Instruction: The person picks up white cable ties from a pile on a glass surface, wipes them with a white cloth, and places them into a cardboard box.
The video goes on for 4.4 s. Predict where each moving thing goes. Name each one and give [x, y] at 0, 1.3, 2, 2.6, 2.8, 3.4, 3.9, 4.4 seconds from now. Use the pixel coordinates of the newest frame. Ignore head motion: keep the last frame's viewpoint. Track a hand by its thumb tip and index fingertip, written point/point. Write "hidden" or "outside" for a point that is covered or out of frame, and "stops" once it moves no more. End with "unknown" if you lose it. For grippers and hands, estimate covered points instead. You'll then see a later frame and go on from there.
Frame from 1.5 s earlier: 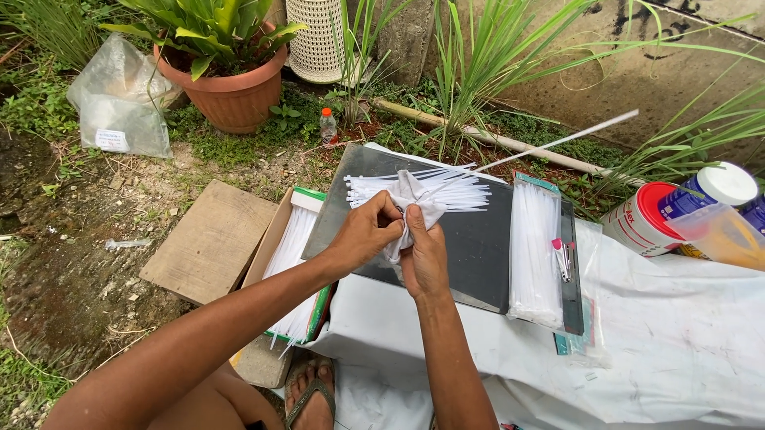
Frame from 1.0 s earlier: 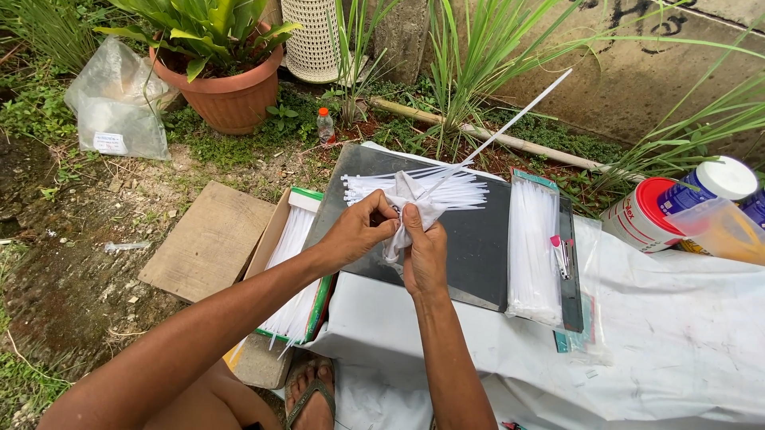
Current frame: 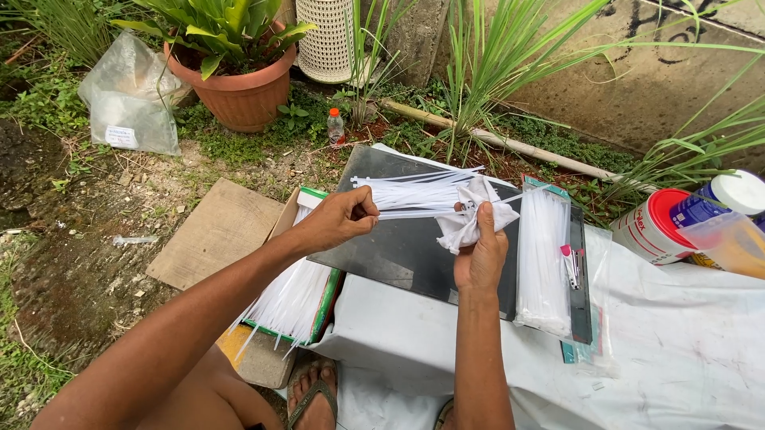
white cloth: [473, 215] [412, 223] [442, 217] [539, 238] [458, 227] [398, 237] [393, 242] [449, 221]
white cable tie: [448, 211] [445, 170] [478, 199] [442, 196] [465, 155] [413, 171] [386, 150] [380, 126]
left hand: [374, 222]/[372, 218] [401, 229]/[396, 232] [393, 232]/[390, 232] [362, 213]/[360, 212] [384, 218]/[383, 218] [396, 205]/[401, 199] [391, 205]/[387, 208] [380, 188]/[380, 193]
right hand: [485, 200]/[478, 195] [410, 217]/[403, 213] [441, 207]/[437, 201] [578, 228]/[558, 219] [477, 210]/[459, 202] [384, 229]/[387, 238] [379, 234]/[382, 252] [475, 209]/[441, 207]

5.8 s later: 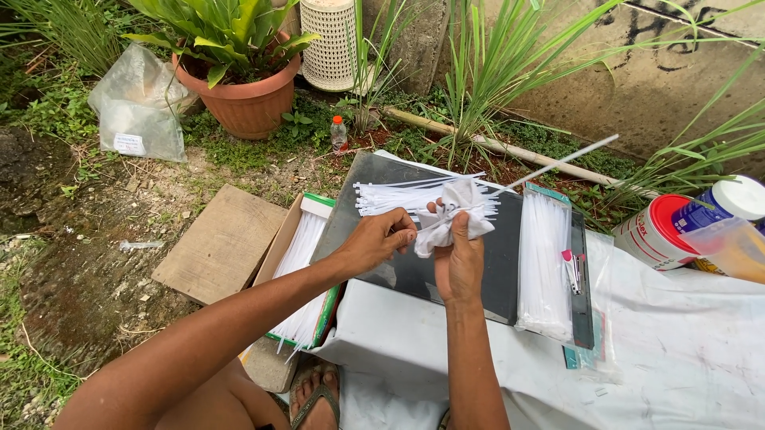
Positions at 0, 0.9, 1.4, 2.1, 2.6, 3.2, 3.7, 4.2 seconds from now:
white cloth: [452, 216] [548, 237] [506, 236] [413, 238] [410, 238] [409, 239] [409, 239] [445, 230]
white cable tie: [512, 186] [436, 215] [434, 220] hidden hidden hidden hidden hidden
white cable tie: hidden hidden hidden hidden hidden hidden [284, 264] [319, 202]
left hand: [415, 232]/[413, 236] [355, 216]/[353, 216] [380, 206]/[374, 204] [317, 233]/[313, 225] [290, 288]/[285, 280] [286, 274]/[285, 267] [275, 267]/[273, 273] [299, 231]/[296, 238]
right hand: [463, 211]/[452, 199] [571, 229]/[566, 222] [514, 224]/[512, 225] [390, 255]/[404, 241] [395, 250]/[404, 246] [394, 249]/[403, 245] [395, 250]/[403, 247] [456, 223]/[453, 224]

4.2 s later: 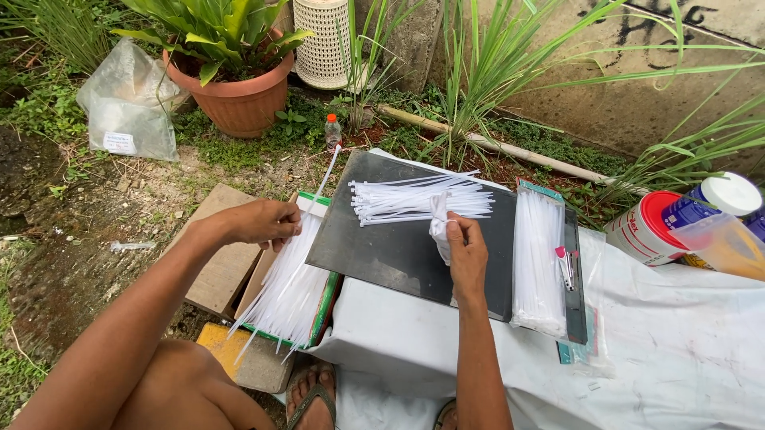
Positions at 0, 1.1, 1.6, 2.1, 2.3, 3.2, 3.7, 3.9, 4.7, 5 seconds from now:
white cloth: [440, 227] [413, 222] [422, 227] [407, 237] [398, 238] [385, 246] [394, 261] [393, 265] [453, 259] [504, 250]
white cable tie: [313, 199] [391, 259] [394, 262] [413, 281] [411, 282] [405, 286] [410, 300] [410, 302] [386, 208] [377, 169]
left hand: [293, 229]/[291, 236] [375, 280]/[374, 282] [377, 288]/[380, 285] [387, 217]/[397, 197] [390, 213]/[392, 211] [369, 227]/[366, 223] [383, 241]/[379, 233] [380, 243]/[380, 238] [306, 173]/[308, 168] [275, 143]/[272, 140]
right hand: [452, 220]/[448, 221] [457, 218]/[438, 201] [444, 221]/[425, 203] [410, 230]/[402, 229] [394, 231]/[391, 233] [399, 239]/[394, 215] [388, 244]/[388, 247] [386, 249]/[385, 252] [446, 251]/[450, 251] [511, 238]/[511, 235]

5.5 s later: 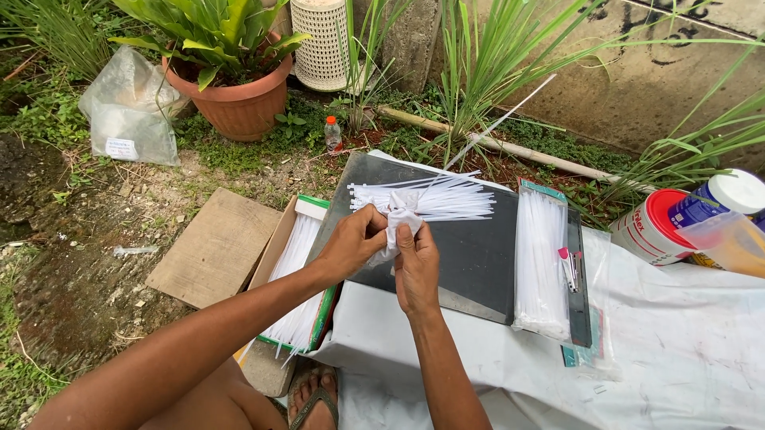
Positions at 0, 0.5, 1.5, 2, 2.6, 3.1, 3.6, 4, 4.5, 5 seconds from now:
white cloth: [400, 223] [413, 230] [392, 233] [439, 228] [510, 232] [392, 241] [448, 237] [516, 242] [383, 246] [518, 233]
white cable tie: [471, 146] [484, 172] [462, 158] [488, 198] [431, 174] [453, 166] [473, 215] [425, 215] [456, 200] [432, 219]
left hand: [391, 234]/[385, 232] [397, 241]/[391, 242] [389, 228]/[384, 231] [390, 235]/[387, 234] [354, 210]/[355, 207] [389, 236]/[386, 230] [381, 240]/[380, 237] [343, 220]/[343, 214] [376, 228]/[372, 225] [350, 225]/[351, 226]
right hand: [403, 225]/[399, 213] [431, 221]/[425, 219] [395, 227]/[393, 218] [449, 213]/[447, 207] [541, 227]/[527, 216] [404, 224]/[397, 218] [475, 215]/[467, 208] [550, 240]/[536, 228] [400, 226]/[391, 215] [554, 217]/[549, 212]

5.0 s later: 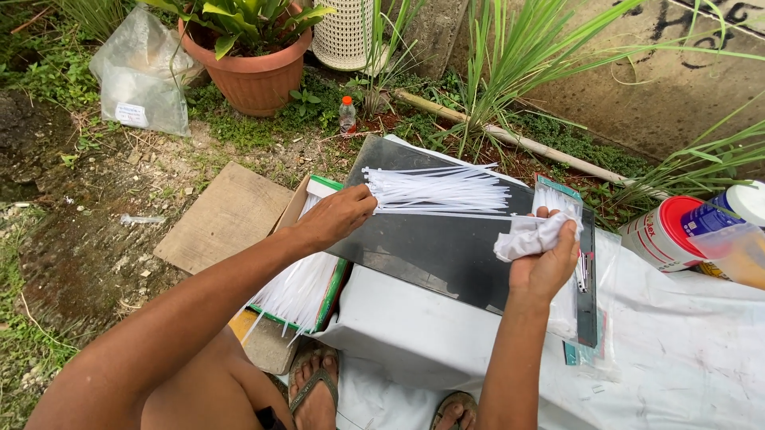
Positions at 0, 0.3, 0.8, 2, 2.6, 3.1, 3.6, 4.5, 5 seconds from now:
white cloth: [532, 236] [519, 239] [410, 231] [408, 235] stops
white cable tie: hidden hidden hidden hidden hidden hidden [285, 233] [355, 222] [376, 214]
left hand: [362, 214]/[363, 216] [372, 192]/[372, 193] [372, 204]/[377, 195] [299, 262]/[294, 256] [290, 258]/[290, 258] [289, 253]/[290, 254] [283, 238]/[281, 239] [353, 241]/[351, 240] [365, 254]/[364, 251]
right hand: [571, 224]/[566, 218] [537, 221]/[535, 222] [409, 241]/[412, 234] [404, 243]/[412, 239] [400, 241]/[412, 237] [402, 241]/[414, 237] stops

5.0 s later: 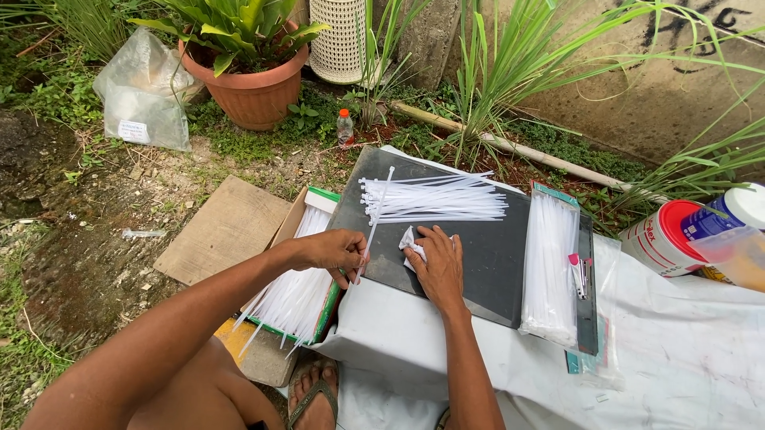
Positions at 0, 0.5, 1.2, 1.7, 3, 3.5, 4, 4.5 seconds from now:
white cloth: [412, 248] [423, 239] [420, 243] [413, 246] [387, 241] [394, 247] [396, 243] [428, 241]
white cable tie: [374, 225] [397, 231] [417, 265] [448, 264] [467, 187] [457, 190] [442, 195] [460, 212]
left hand: [363, 266]/[363, 263] [392, 272]/[392, 270] [407, 287]/[404, 289] [383, 228]/[390, 228] [395, 218]/[394, 213] [397, 228]/[395, 224] [397, 230]/[394, 225] [393, 240]/[392, 236]
right hand: [405, 249]/[415, 247] [429, 233]/[423, 233] [417, 220]/[410, 222] [406, 247]/[414, 253] [405, 224]/[398, 213] [408, 222]/[408, 220] [408, 223]/[407, 227] [456, 217]/[451, 219]

